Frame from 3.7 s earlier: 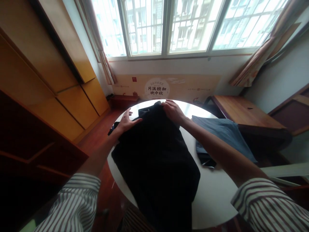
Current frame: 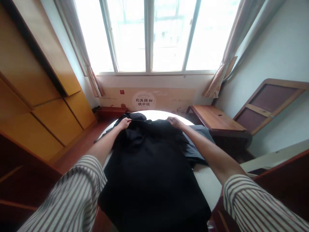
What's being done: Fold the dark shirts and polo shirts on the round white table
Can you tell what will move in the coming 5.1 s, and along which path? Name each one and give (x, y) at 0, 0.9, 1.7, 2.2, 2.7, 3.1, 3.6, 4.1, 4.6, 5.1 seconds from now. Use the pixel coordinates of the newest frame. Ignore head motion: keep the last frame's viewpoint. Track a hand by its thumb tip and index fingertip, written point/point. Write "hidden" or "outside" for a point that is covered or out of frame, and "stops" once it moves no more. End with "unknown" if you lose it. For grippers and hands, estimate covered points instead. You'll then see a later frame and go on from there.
left hand: (136, 120)/(136, 121) (124, 167)/(118, 156) (124, 142)/(122, 145) (123, 123)/(122, 123) (117, 127)/(118, 122) (138, 129)/(137, 123) (138, 110)/(138, 108) (131, 124)/(127, 118) (122, 123)/(121, 121) (115, 227)/(126, 218)
right hand: (168, 120)/(167, 121) (187, 187)/(190, 170) (192, 149)/(193, 149) (182, 131)/(185, 130) (189, 132)/(191, 131) (167, 131)/(168, 128) (171, 114)/(170, 111) (184, 137)/(192, 138) (195, 133)/(199, 129) outside/(186, 212)

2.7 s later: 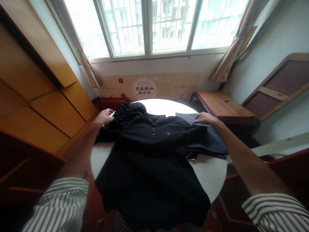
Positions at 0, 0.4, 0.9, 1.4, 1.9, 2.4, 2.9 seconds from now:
left hand: (114, 118)/(115, 114) (138, 119)/(136, 114) (136, 100)/(136, 97) (129, 114)/(124, 109) (119, 115)/(118, 112) (117, 213)/(127, 205) (101, 192)/(108, 187)
right hand: (192, 121)/(194, 120) (168, 120)/(169, 118) (172, 102)/(171, 99) (186, 126)/(195, 127) (199, 121)/(204, 117) (192, 222)/(186, 201) (165, 227)/(162, 204)

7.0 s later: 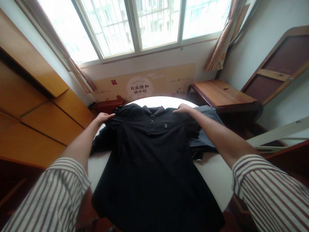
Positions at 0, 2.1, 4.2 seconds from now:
black polo shirt: (154, 161) (149, 165) (147, 165)
left hand: (117, 117)/(111, 119) (194, 135)/(192, 127) (139, 122)/(139, 120)
right hand: (173, 113)/(177, 111) (194, 114)/(195, 112) unknown

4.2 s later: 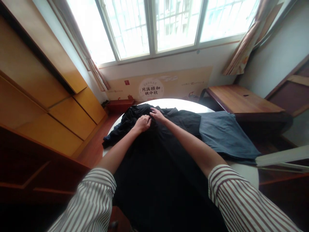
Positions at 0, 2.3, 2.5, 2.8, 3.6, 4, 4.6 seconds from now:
black polo shirt: (157, 164) (165, 163) (166, 163) (164, 162) (167, 180) (167, 178) (166, 176)
left hand: (151, 122)/(151, 120) (144, 103)/(142, 102) (142, 94)/(140, 94) (120, 122)/(119, 119) (110, 183)/(113, 179) (133, 137)/(132, 134) (131, 137)/(129, 137)

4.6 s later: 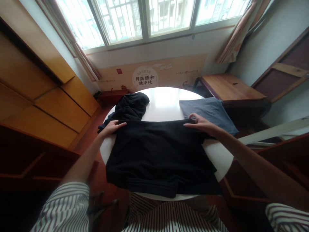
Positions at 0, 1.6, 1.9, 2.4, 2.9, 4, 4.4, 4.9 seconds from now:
black polo shirt: (159, 156) (171, 147) (176, 145) (180, 148) (178, 151) (163, 145) (164, 143) (163, 146)
left hand: (126, 124)/(124, 125) (207, 158)/(194, 131) (203, 166)/(201, 152) (207, 195)/(208, 173) (158, 123)/(155, 122) (160, 173)/(161, 165) (161, 172)/(162, 170) (147, 121)/(147, 123)
right hand: (184, 126)/(187, 121) (170, 122)/(172, 123) (180, 124)/(180, 124) (183, 118)/(185, 112) (193, 149)/(196, 149) (175, 121)/(178, 125) (165, 111)/(168, 113) (169, 135)/(175, 136)

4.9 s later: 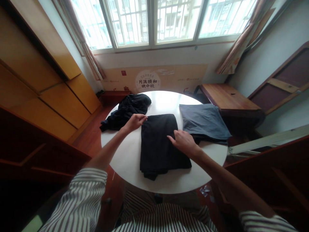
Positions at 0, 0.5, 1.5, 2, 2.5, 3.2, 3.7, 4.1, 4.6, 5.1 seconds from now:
left hand: (148, 120)/(148, 122) (148, 119)/(146, 118) (158, 152)/(156, 138) (188, 168)/(187, 154) (194, 172)/(194, 170) (160, 158)/(163, 148) (152, 119)/(150, 118) (151, 117)/(149, 119) (153, 121)/(151, 121) (148, 158)/(138, 165)
right hand: (168, 135)/(174, 136) (178, 168)/(170, 164) (162, 125)/(161, 120) (153, 123)/(150, 120) (152, 124)/(149, 120) (161, 121)/(160, 117) (156, 145)/(153, 136) (154, 172)/(143, 162) (156, 156)/(150, 154) (174, 117)/(178, 122)

